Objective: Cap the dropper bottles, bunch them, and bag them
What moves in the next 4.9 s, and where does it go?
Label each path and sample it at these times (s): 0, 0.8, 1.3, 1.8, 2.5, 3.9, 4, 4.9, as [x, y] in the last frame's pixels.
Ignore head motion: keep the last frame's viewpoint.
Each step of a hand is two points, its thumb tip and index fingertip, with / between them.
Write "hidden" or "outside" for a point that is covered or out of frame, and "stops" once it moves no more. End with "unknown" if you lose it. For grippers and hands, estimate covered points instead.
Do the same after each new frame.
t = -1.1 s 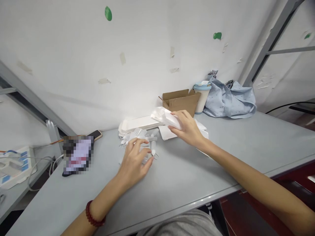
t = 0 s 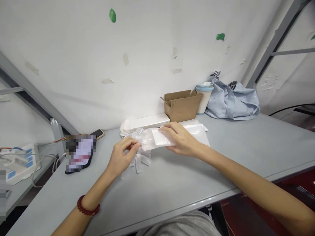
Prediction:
white bubble mailer: [176, 137] [179, 132] [179, 134] [177, 137] [175, 147] [173, 148] [173, 149] [177, 147]
clear dropper bottle: hidden hidden [128, 141] [138, 140] hidden hidden hidden hidden
left hand: [139, 143]/[139, 149] [132, 142]/[131, 139] [132, 141]/[132, 144] [137, 140]/[138, 141] [148, 151]/[151, 152] [143, 145]/[138, 159] [143, 145]/[137, 159] [149, 157]/[156, 149]
right hand: [168, 143]/[159, 131] [168, 136]/[164, 126] [168, 137]/[163, 127] [168, 143]/[160, 133] [161, 155]/[152, 145] [158, 153]/[152, 137] [161, 150]/[152, 138] [166, 146]/[156, 141]

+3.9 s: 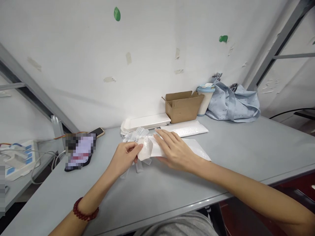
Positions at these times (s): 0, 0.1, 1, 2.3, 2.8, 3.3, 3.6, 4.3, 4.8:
white bubble mailer: [175, 148] [175, 149] [179, 147] [175, 125] [184, 127] stops
white bubble mailer: [147, 121] [147, 121] [147, 121] [147, 121] [147, 121] [147, 121] [154, 118] [161, 121] [161, 124]
left hand: [144, 144]/[139, 158] [144, 144]/[138, 158] [149, 156]/[157, 148] [160, 131]/[151, 142] [167, 132]/[168, 134] [153, 123]/[152, 122] [150, 121]/[151, 123] [158, 135]/[161, 136] [133, 134]/[136, 132]
right hand: [159, 153]/[153, 137] [162, 150]/[153, 137] [167, 146]/[157, 140] [165, 135]/[169, 117] [182, 134]/[176, 128] [179, 134]/[174, 128] [174, 135]/[173, 125] [174, 129]/[166, 121] [175, 132]/[166, 122]

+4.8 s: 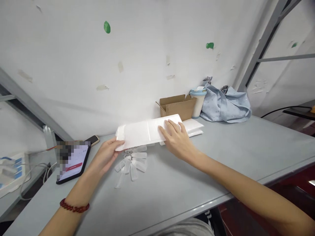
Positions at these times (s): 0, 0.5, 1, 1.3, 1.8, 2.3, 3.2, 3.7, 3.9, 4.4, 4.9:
white bubble mailer: [149, 132] [169, 152] [164, 147] [168, 150] [171, 154] [170, 151] [175, 162] [174, 157] [171, 156] [169, 157] [173, 153]
clear dropper bottle: hidden hidden hidden hidden hidden hidden [137, 151] [138, 154] [139, 152] [144, 150] hidden
left hand: [127, 141]/[130, 139] [146, 157]/[147, 160] [137, 147]/[135, 160] [124, 144]/[124, 144] [129, 147]/[132, 136] [125, 138]/[117, 135] [139, 150]/[138, 149] [138, 156]/[139, 154] [140, 154]/[141, 151] [143, 153]/[145, 151] [132, 165]/[144, 161]
right hand: [169, 136]/[160, 127] [155, 168]/[146, 142] [159, 152]/[151, 147] [159, 154]/[154, 146] [158, 161]/[154, 152] [158, 156]/[155, 144] [155, 162]/[156, 146] [163, 164]/[155, 149] [162, 162]/[152, 148] [161, 161]/[148, 148] [164, 152]/[154, 139]

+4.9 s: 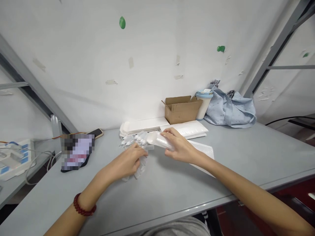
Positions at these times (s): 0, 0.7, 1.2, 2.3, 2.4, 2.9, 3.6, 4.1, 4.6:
white bubble mailer: [182, 149] [182, 152] [178, 155] [180, 149] [181, 150] [180, 149] [184, 155] [181, 153] [174, 155]
clear dropper bottle: [143, 158] [142, 143] [149, 147] hidden hidden hidden hidden hidden hidden
clear dropper bottle: hidden hidden hidden [139, 170] [140, 167] [145, 142] hidden hidden hidden
left hand: [136, 160]/[148, 157] [141, 144]/[142, 139] [150, 149]/[149, 143] [130, 173]/[143, 171] [135, 171]/[145, 167] [143, 143]/[144, 139] [155, 153]/[158, 162] [152, 151]/[149, 160] [148, 145]/[139, 158]
right hand: [168, 150]/[160, 136] [166, 159]/[159, 145] [166, 160]/[155, 146] [166, 154]/[157, 142] [166, 154]/[157, 142] [167, 154]/[157, 141] [164, 159]/[153, 147] [163, 159]/[153, 142] [161, 158]/[151, 151]

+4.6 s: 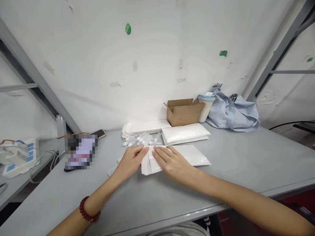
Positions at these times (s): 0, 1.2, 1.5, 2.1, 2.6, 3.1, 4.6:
white bubble mailer: [176, 158] [180, 139] [184, 127] stops
white bubble mailer: [147, 127] [147, 127] [147, 127] [147, 127] [147, 127] [157, 123] [183, 148]
left hand: [150, 147]/[141, 160] [160, 143]/[156, 149] [174, 128]/[167, 131] [153, 129]/[153, 128] [149, 127]/[151, 130] [144, 125]/[149, 127] [135, 143]/[137, 135]
right hand: [163, 160]/[153, 153] [162, 147]/[163, 134] [173, 139]/[173, 130] [182, 134]/[180, 134] [179, 136]/[178, 133] [179, 136]/[180, 135] [166, 168]/[156, 141]

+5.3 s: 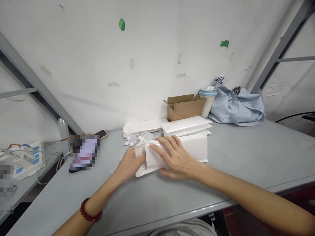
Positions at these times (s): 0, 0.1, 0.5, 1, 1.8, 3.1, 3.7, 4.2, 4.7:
white bubble mailer: [172, 151] [170, 152] [179, 150] [180, 157] [180, 157] [179, 160] [185, 163] stops
clear dropper bottle: hidden hidden [131, 156] [133, 145] [145, 149] hidden hidden hidden hidden
clear dropper bottle: hidden hidden hidden hidden hidden [141, 149] [148, 153] [146, 152] [148, 155]
left hand: [151, 155]/[144, 161] [150, 154]/[141, 161] [136, 153]/[132, 156] [135, 147]/[132, 146] [144, 151]/[144, 150] [142, 148]/[142, 149] [147, 154]/[146, 154] stops
right hand: [162, 166]/[151, 145] [162, 163]/[151, 148] [167, 154]/[161, 146] [166, 159]/[160, 150] [166, 159]/[159, 150] [161, 160]/[156, 144] unknown

